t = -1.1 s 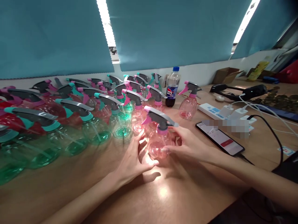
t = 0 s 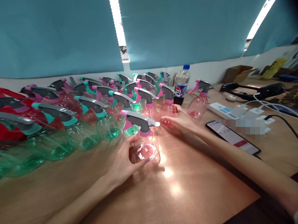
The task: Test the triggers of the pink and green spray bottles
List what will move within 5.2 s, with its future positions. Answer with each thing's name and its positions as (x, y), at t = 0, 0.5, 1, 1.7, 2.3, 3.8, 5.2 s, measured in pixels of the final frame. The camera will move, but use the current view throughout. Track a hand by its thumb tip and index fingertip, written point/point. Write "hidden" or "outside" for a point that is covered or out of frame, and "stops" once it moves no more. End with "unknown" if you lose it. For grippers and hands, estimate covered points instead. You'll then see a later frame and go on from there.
pink spray bottle with grey head: (146, 141) (148, 142) (161, 145) (167, 135) stops
left hand: (148, 157)/(139, 136) (151, 158)/(141, 136) (157, 169)/(154, 142) (154, 151)/(152, 139) (148, 150)/(150, 143) (148, 153)/(150, 142) (148, 153)/(150, 142)
right hand: (165, 118)/(168, 107) (171, 122)/(175, 109) (150, 140)/(151, 138) (162, 128)/(158, 122) (160, 125)/(158, 118) (166, 128)/(175, 125) (167, 128)/(172, 124)

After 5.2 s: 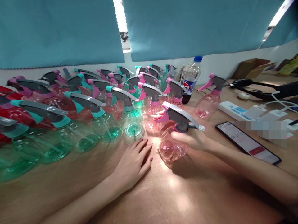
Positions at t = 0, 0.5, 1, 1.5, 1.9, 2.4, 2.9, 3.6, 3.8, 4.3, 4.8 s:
right hand: (176, 133)/(183, 129) (174, 132)/(180, 130) (174, 132)/(179, 128) (175, 132)/(185, 131) (176, 133)/(185, 130) (176, 133)/(184, 131) (175, 133)/(183, 131) (176, 132)/(183, 128) (175, 132)/(184, 130) (175, 134)/(172, 129) (176, 134)/(179, 131)

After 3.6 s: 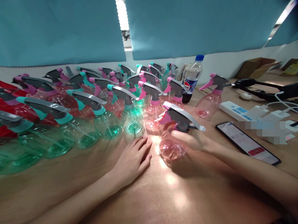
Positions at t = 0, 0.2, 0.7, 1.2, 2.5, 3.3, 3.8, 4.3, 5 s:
right hand: (175, 131)/(181, 127) (174, 131)/(182, 128) (173, 132)/(171, 128) (174, 133)/(178, 130) (176, 132)/(185, 131) (175, 132)/(186, 131) (171, 131)/(175, 131) (169, 132)/(171, 132) (173, 133)/(174, 135)

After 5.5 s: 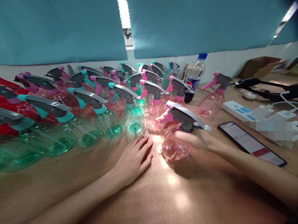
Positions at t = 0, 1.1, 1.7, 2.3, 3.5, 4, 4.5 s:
pink spray bottle with grey head: (179, 138) (180, 139) (181, 140) (200, 130) (195, 101) stops
left hand: (151, 155)/(154, 142) (152, 154)/(154, 142) (152, 152)/(155, 143) (169, 154)/(171, 144) (189, 142)/(193, 136) (190, 140)/(195, 134) (193, 137)/(199, 133)
right hand: (179, 131)/(191, 130) (178, 132)/(185, 132) (169, 134)/(166, 122) (198, 136)/(199, 124) (192, 101)/(199, 91) (218, 99)/(224, 92) (207, 103)/(214, 93)

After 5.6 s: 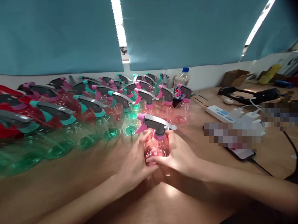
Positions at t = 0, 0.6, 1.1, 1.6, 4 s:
pink spray bottle with grey head: (157, 144) (133, 162) (141, 146) (145, 144) (148, 144)
left hand: (158, 163)/(152, 134) (140, 183)/(134, 147) (135, 171)/(134, 150) (134, 170)/(135, 152) (134, 168)/(135, 152)
right hand: (151, 160)/(158, 139) (115, 169)/(110, 145) (136, 142)/(124, 126) (144, 140)/(142, 138) (145, 141)/(137, 140)

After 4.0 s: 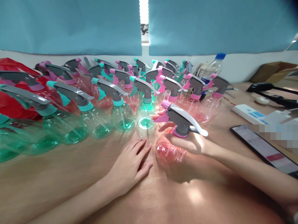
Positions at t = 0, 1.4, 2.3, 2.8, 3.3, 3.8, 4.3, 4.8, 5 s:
right hand: (171, 138)/(163, 136) (169, 136)/(152, 123) (172, 137)/(172, 136) (172, 136)/(164, 134) (173, 136)/(183, 136) (173, 135)/(187, 134) (171, 135)/(154, 123) (171, 136)/(153, 118) (171, 136)/(154, 119)

